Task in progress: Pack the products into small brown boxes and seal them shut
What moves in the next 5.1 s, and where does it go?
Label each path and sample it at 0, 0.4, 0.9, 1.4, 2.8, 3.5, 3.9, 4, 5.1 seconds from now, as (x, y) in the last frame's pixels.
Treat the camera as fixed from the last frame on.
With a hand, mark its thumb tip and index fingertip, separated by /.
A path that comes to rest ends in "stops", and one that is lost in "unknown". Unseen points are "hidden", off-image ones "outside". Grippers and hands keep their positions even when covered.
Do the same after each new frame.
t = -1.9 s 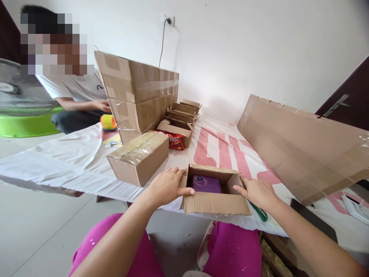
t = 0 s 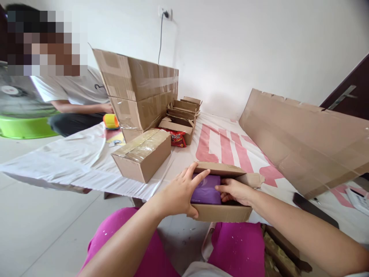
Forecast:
small brown cardboard box: (222, 194) (222, 196) (223, 194) (210, 171) (196, 148) (197, 148) (197, 148) (197, 148) (191, 142)
purple tissue pack: (207, 190) (208, 191) (212, 191) (311, 176) (237, 198) (270, 144) (260, 186) (239, 191) (203, 166)
left hand: (196, 215)/(208, 170) (196, 217)/(210, 173) (196, 211)/(210, 170) (186, 187)/(196, 154) (193, 165)/(199, 150) (251, 144)/(248, 138) (239, 184)/(229, 165) (222, 195)/(217, 179) (187, 152)/(180, 151)
right hand: (211, 187)/(214, 185) (212, 187)/(215, 183) (216, 193)/(219, 175) (302, 194)/(333, 173) (239, 199)/(241, 187) (262, 143)/(261, 139) (251, 179)/(246, 171) (237, 190)/(231, 179) (208, 164)/(206, 156)

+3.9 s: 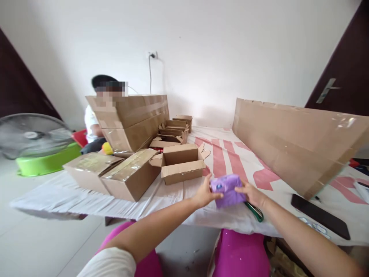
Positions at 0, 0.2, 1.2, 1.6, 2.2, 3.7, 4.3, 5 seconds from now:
small brown cardboard box: (182, 162) (182, 162) (177, 157) hidden hidden (189, 147) (189, 146) (173, 144)
purple tissue pack: (227, 191) (211, 199) (184, 184) (186, 176) stops
left hand: (223, 192)/(215, 175) (207, 206)/(204, 191) (174, 168)/(169, 167) unknown
right hand: (232, 185)/(229, 178) (219, 199)/(215, 188) (195, 176)/(194, 169) (191, 179)/(195, 167) (191, 179)/(194, 170) stops

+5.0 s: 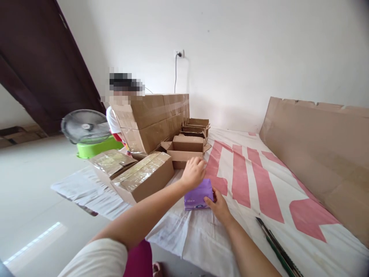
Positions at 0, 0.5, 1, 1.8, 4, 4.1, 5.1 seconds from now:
purple tissue pack: (198, 194) (191, 177) (188, 167) (190, 158) (184, 163) stops
small brown cardboard box: (144, 176) (144, 176) (144, 176) (144, 176) (218, 236) (219, 234) (214, 238)
green utility knife: (278, 247) (278, 247) (278, 247) (278, 247) (278, 247) (278, 247) (225, 204)
left hand: (206, 171)/(208, 165) (185, 187)/(198, 170) (186, 171)/(195, 161) (187, 160)/(195, 154) (196, 242)/(197, 209) (196, 240)/(196, 211) (193, 231)/(193, 220)

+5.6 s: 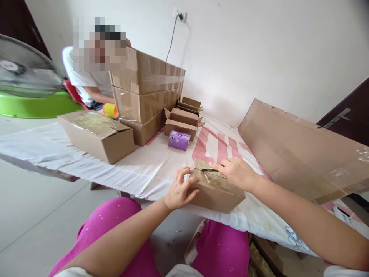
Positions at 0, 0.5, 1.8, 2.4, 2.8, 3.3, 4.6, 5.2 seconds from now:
small brown cardboard box: (214, 188) (217, 187) (213, 188) (214, 183) (214, 193) (214, 187) (207, 168) (177, 147)
pink wet wipes pack: hidden hidden (213, 184) (213, 184) (213, 184) (213, 184) (255, 137) (222, 201)
green utility knife: (219, 171) (245, 183) hidden (257, 214) stops
left hand: (196, 188)/(199, 179) (196, 188)/(198, 180) (186, 179)/(195, 182) (200, 197)/(203, 192) (208, 212)/(215, 205) (207, 210)/(203, 180) (175, 174)/(180, 164) (161, 160)/(163, 144)
right hand: (226, 169)/(211, 165) (248, 177)/(234, 174) (225, 209)/(221, 193) (231, 182)/(235, 166) (233, 179)/(231, 173) (226, 181)/(224, 170) (280, 149)/(278, 143) (232, 205)/(236, 193)

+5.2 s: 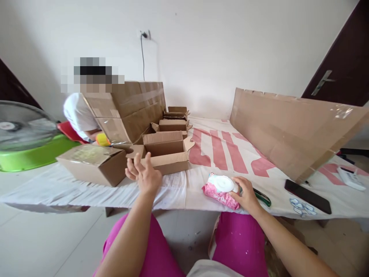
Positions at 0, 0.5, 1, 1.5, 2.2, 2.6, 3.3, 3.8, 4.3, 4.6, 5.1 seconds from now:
small brown cardboard box: (165, 154) (165, 136) stops
pink wet wipes pack: (221, 191) (225, 184) (220, 150) (184, 186) (165, 173) (167, 165) (165, 160) (165, 154) stops
small brown cardboard box: (94, 164) (94, 164) (94, 164) (94, 164) (94, 164) (94, 164) (94, 164) (94, 164) (94, 164) (99, 164) (130, 178)
left hand: (155, 169)/(152, 155) (214, 182)/(216, 172) (216, 153)/(210, 145) (173, 196)/(174, 181) (147, 176)/(151, 165) (155, 169)/(153, 162) (169, 164)/(164, 159) (174, 170)/(173, 167) (163, 168)/(162, 160) (113, 172)/(106, 157) (135, 182)/(137, 172)
right hand: (231, 192)/(232, 180) (228, 194)/(238, 180) (223, 157)/(230, 147) (196, 205)/(195, 177) (178, 189)/(177, 174) (181, 187)/(178, 175) (183, 185)/(179, 179) (184, 183)/(180, 181) (184, 183)/(181, 183) (183, 183)/(181, 184) (184, 177)/(183, 178)

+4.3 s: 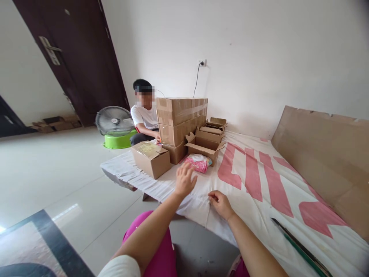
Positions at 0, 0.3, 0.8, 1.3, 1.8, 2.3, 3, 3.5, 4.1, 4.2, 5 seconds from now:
small brown cardboard box: (151, 158) (152, 158) (169, 176) (219, 196) (222, 195) (237, 203) (235, 198) (233, 198) (234, 200) (234, 200) (237, 200)
green utility knife: (301, 248) (301, 248) (301, 248) (301, 248) (301, 248) (301, 248) (300, 225) (237, 185) (230, 181) (231, 184) (262, 224)
left hand: (195, 176)/(195, 168) (159, 167)/(157, 153) (172, 182)/(175, 173) (243, 213)/(241, 200) (225, 208)/(229, 196) (210, 194)/(210, 187) (213, 194)/(212, 186) (213, 196)/(213, 187) (213, 197)/(213, 188) (213, 197)/(213, 188) (212, 196)/(213, 192)
right hand: (210, 198)/(208, 196) (210, 197)/(208, 198) (212, 192)/(210, 192) (243, 215)/(247, 196) (231, 229)/(243, 212) (252, 227)/(256, 216) (299, 227)/(301, 219) (241, 190)/(231, 179) (233, 185)/(220, 183) (237, 188)/(224, 185) (280, 221)/(274, 216)

